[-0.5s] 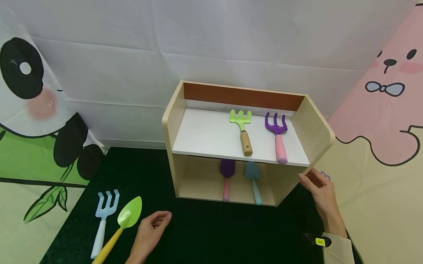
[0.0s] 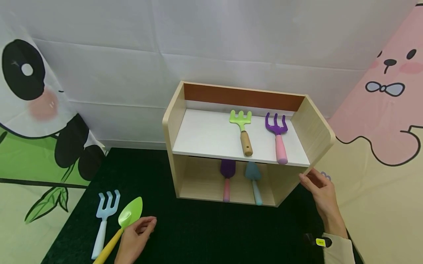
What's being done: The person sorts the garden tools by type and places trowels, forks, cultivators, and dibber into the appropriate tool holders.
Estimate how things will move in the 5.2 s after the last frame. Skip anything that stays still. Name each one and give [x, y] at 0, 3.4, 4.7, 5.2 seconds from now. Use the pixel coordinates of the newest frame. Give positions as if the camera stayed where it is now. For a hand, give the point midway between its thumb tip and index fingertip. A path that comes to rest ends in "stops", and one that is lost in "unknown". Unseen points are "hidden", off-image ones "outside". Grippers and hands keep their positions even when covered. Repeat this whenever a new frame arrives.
green trowel with yellow handle: [122, 230] [136, 231] [167, 224] [179, 219]
left hand: [150, 218] [130, 241] [160, 236] [172, 230]

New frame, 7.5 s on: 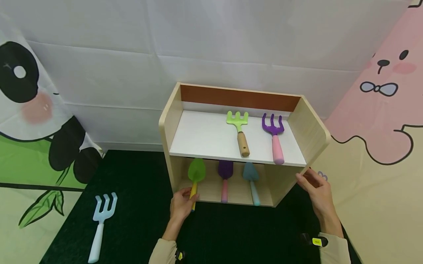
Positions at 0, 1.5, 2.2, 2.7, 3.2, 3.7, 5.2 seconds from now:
left hand: [190, 191] [195, 185] [194, 184] [190, 186] [185, 191] [171, 200] [138, 212]

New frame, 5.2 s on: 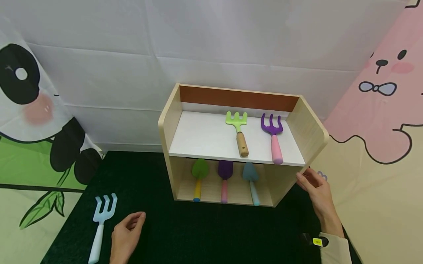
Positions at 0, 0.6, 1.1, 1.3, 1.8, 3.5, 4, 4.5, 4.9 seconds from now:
light blue garden fork: [101, 224] [101, 224] [101, 224] [101, 224] [101, 224] hidden hidden [123, 220] [132, 217]
left hand: [138, 213] [122, 217] [106, 223] [100, 227] [90, 235] unknown

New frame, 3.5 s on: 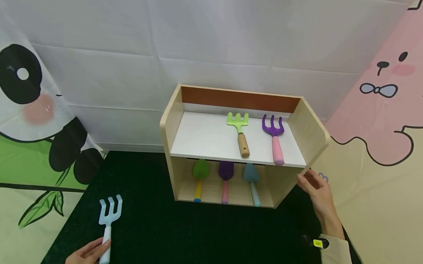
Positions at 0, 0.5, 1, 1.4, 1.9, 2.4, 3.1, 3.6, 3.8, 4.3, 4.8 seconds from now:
light blue garden fork: hidden hidden [124, 220] [133, 217] [146, 213] [161, 208] [176, 188] [181, 170] [183, 164] [188, 150] [193, 141]

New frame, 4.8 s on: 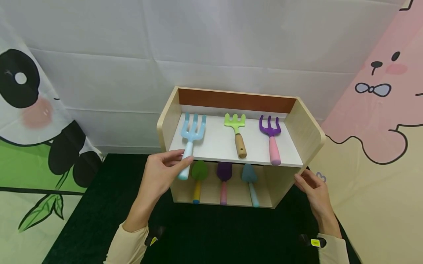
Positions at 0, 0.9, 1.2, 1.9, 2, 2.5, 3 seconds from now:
light blue garden fork: [190, 143] [197, 135] stops
left hand: [182, 154] [190, 143] [191, 142] [191, 142] [190, 142] [183, 148] [175, 162]

